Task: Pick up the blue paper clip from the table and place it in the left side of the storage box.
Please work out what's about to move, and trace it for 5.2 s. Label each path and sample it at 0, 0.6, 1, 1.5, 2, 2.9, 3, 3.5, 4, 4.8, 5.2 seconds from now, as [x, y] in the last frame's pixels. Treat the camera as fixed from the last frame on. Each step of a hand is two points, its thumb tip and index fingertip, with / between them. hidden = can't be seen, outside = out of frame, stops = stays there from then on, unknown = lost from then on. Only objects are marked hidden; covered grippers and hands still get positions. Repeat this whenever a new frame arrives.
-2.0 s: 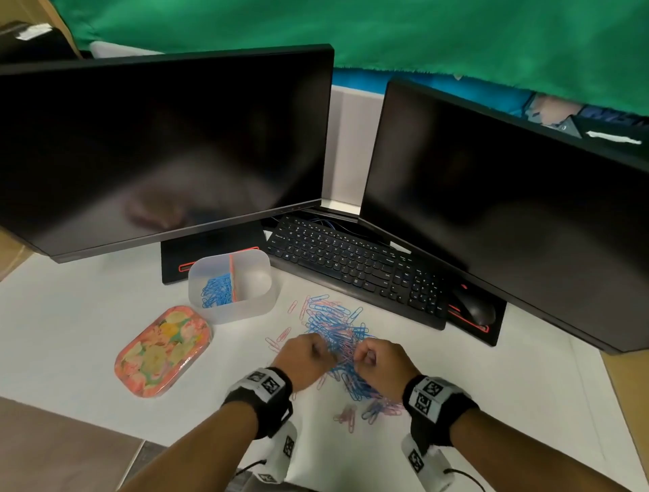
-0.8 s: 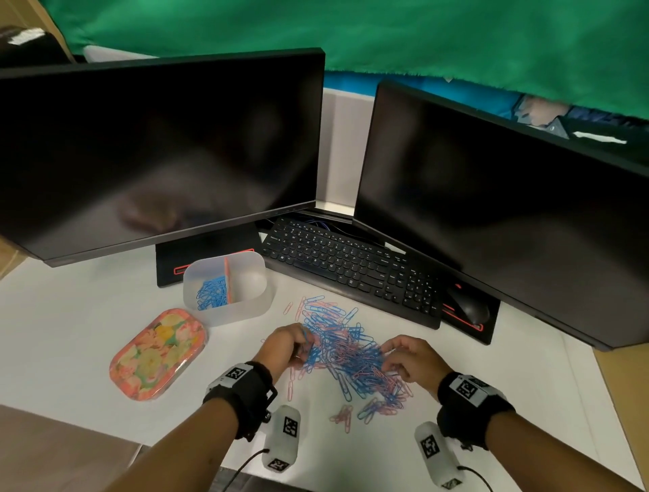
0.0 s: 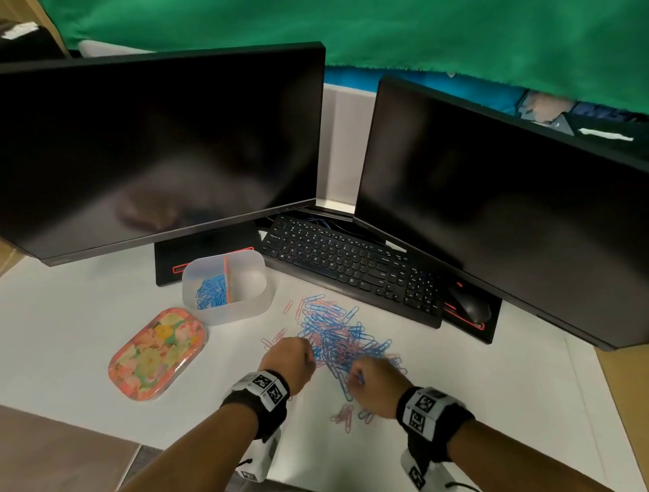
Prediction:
small bunch of blue paper clips: hidden hidden hidden hidden hidden hidden hidden hidden [287, 339] [279, 323] hidden
left hand: [309, 358]/[309, 362] [307, 354]/[308, 351] [308, 348]/[308, 348] [262, 324]/[270, 318] [194, 268]/[202, 272] [286, 325]/[295, 326] [294, 339]/[303, 341] [291, 350]/[296, 351] [274, 343]/[289, 340] [273, 337]/[280, 323] [203, 290]/[207, 292]
right hand: [354, 380]/[357, 389] [351, 399]/[356, 401] [352, 378]/[359, 384] [299, 341]/[304, 348] [220, 281]/[224, 291] [334, 310]/[338, 322] [346, 326]/[343, 337] [332, 347]/[327, 354] [315, 340]/[315, 342] [307, 334]/[301, 326] [239, 300]/[237, 300]

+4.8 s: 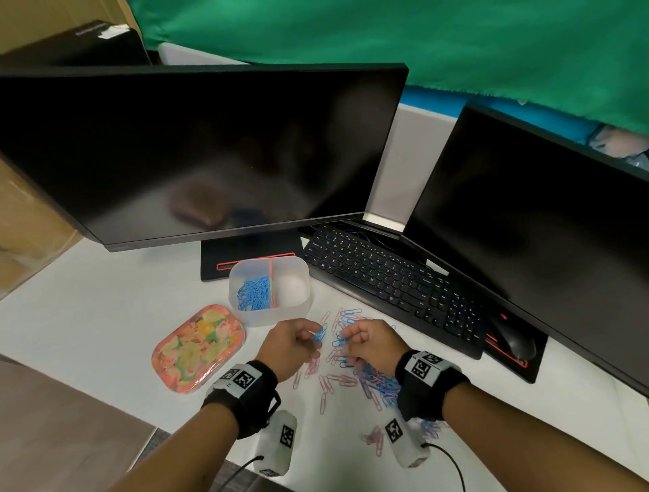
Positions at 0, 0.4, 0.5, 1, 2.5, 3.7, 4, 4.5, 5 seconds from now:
left hand: [313, 347]/[321, 334] [251, 293]/[255, 294] [244, 286]/[249, 286] [289, 303]/[299, 301] [366, 372]/[379, 365] [335, 338]/[350, 339] [334, 331]/[340, 331] [340, 356]/[348, 350] [338, 356]/[349, 355]
right hand: [347, 349]/[341, 340] [286, 307]/[285, 307] [273, 299]/[271, 299] [348, 318]/[340, 311] [452, 370]/[440, 358] [444, 360]/[435, 355] [433, 363]/[422, 353] [435, 371]/[420, 361] [430, 358]/[425, 361]

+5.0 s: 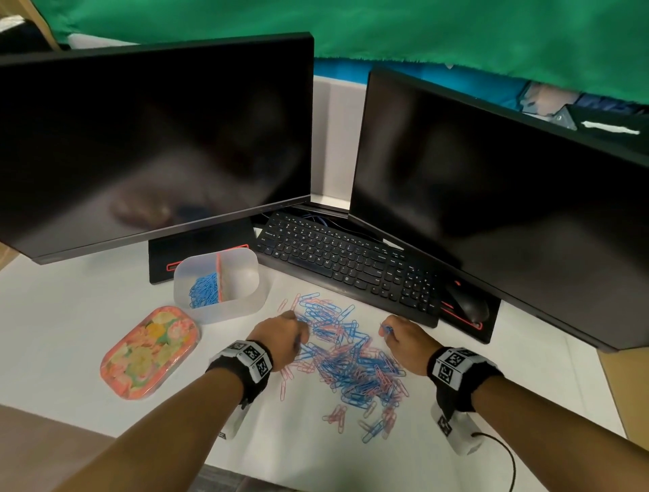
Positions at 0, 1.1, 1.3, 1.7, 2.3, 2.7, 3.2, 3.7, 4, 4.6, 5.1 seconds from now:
small bunch of blue paper clips: [388, 331] [237, 282] [214, 274] hidden hidden hidden hidden hidden hidden hidden hidden
small bunch of blue paper clips: hidden hidden hidden hidden hidden hidden hidden hidden [313, 329] [305, 326] [300, 323]
left hand: [295, 342]/[307, 339] [179, 256]/[194, 265] [173, 253]/[179, 256] [191, 260]/[201, 260] [278, 349]/[284, 348] [270, 340]/[271, 343] [259, 339]/[261, 332] [278, 341]/[278, 343] [264, 333]/[271, 323] [268, 339]/[270, 339] [269, 333]/[273, 335]
right hand: [386, 332]/[383, 335] [226, 272]/[218, 275] [204, 266]/[197, 265] [235, 263]/[225, 260] [335, 338]/[324, 345] [305, 354]/[297, 352] [312, 352]/[299, 346] [325, 328]/[309, 329] [316, 326]/[307, 323] [294, 333]/[281, 329] [303, 327]/[294, 329]

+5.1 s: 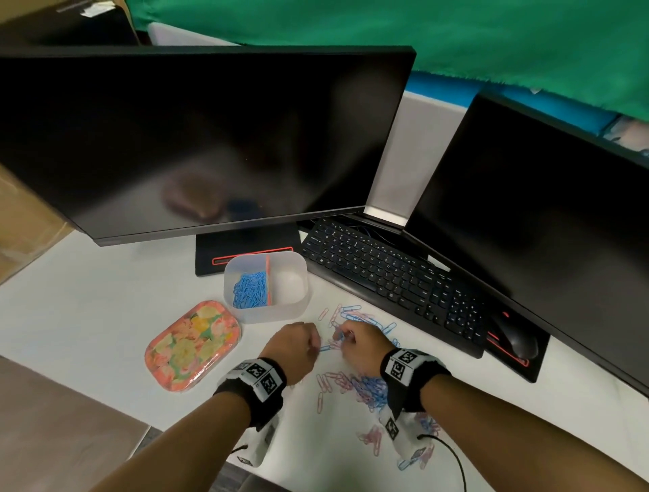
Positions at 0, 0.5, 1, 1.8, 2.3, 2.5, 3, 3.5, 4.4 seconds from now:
small bunch of blue paper clips: [343, 336] [308, 312] hidden hidden hidden hidden hidden hidden hidden
blue paper clip: [324, 348] [283, 303] hidden hidden hidden hidden hidden hidden hidden
left hand: [312, 342]/[316, 344] [273, 302]/[284, 295] [238, 265]/[245, 276] [336, 322]/[348, 322] [329, 333]/[333, 330] [323, 328]/[323, 328] [322, 330]/[317, 325] [321, 328]/[320, 325] [335, 325]/[344, 327]
right hand: [346, 340]/[336, 340] [296, 303]/[294, 311] [256, 269]/[253, 267] [383, 322]/[376, 329] [390, 362]/[384, 365] [385, 351]/[381, 355] [404, 332]/[390, 321] [384, 340]/[378, 339] [382, 337]/[379, 335]

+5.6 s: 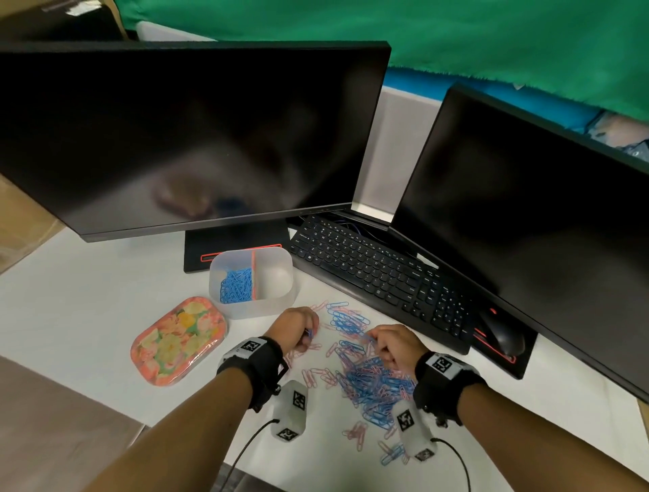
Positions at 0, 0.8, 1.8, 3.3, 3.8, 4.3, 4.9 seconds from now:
left hand: [307, 330]/[314, 330] [280, 274]/[286, 280] [300, 287]/[309, 293] [332, 333]/[338, 337] [328, 334]/[327, 330] [321, 325]/[329, 325] [321, 322]/[325, 321]
right hand: [383, 347]/[366, 346] [310, 300]/[304, 299] [342, 303]/[335, 304] [387, 357]/[383, 344] [377, 350]/[373, 338] [365, 328]/[360, 327] [374, 341]/[371, 341]

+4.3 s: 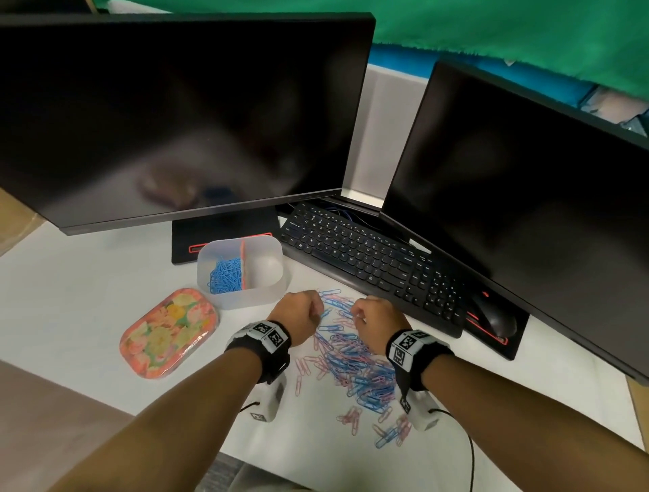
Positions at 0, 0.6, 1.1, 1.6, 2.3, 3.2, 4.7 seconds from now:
small bunch of blue paper clips: hidden [312, 307] hidden hidden [318, 311] hidden [205, 272]
small bunch of blue paper clips: hidden hidden [351, 319] [354, 316] [376, 325] hidden [240, 269]
left hand: [313, 313]/[321, 312] [313, 310]/[317, 308] [317, 297]/[319, 308] [326, 321]/[325, 320] [311, 319]/[324, 314] [319, 311]/[331, 298] [206, 250]/[214, 251]
right hand: [358, 315]/[353, 314] [367, 327]/[364, 327] [353, 317]/[349, 315] [366, 316]/[350, 308] [370, 316]/[365, 313] [358, 313]/[353, 309] [237, 263]/[225, 261]

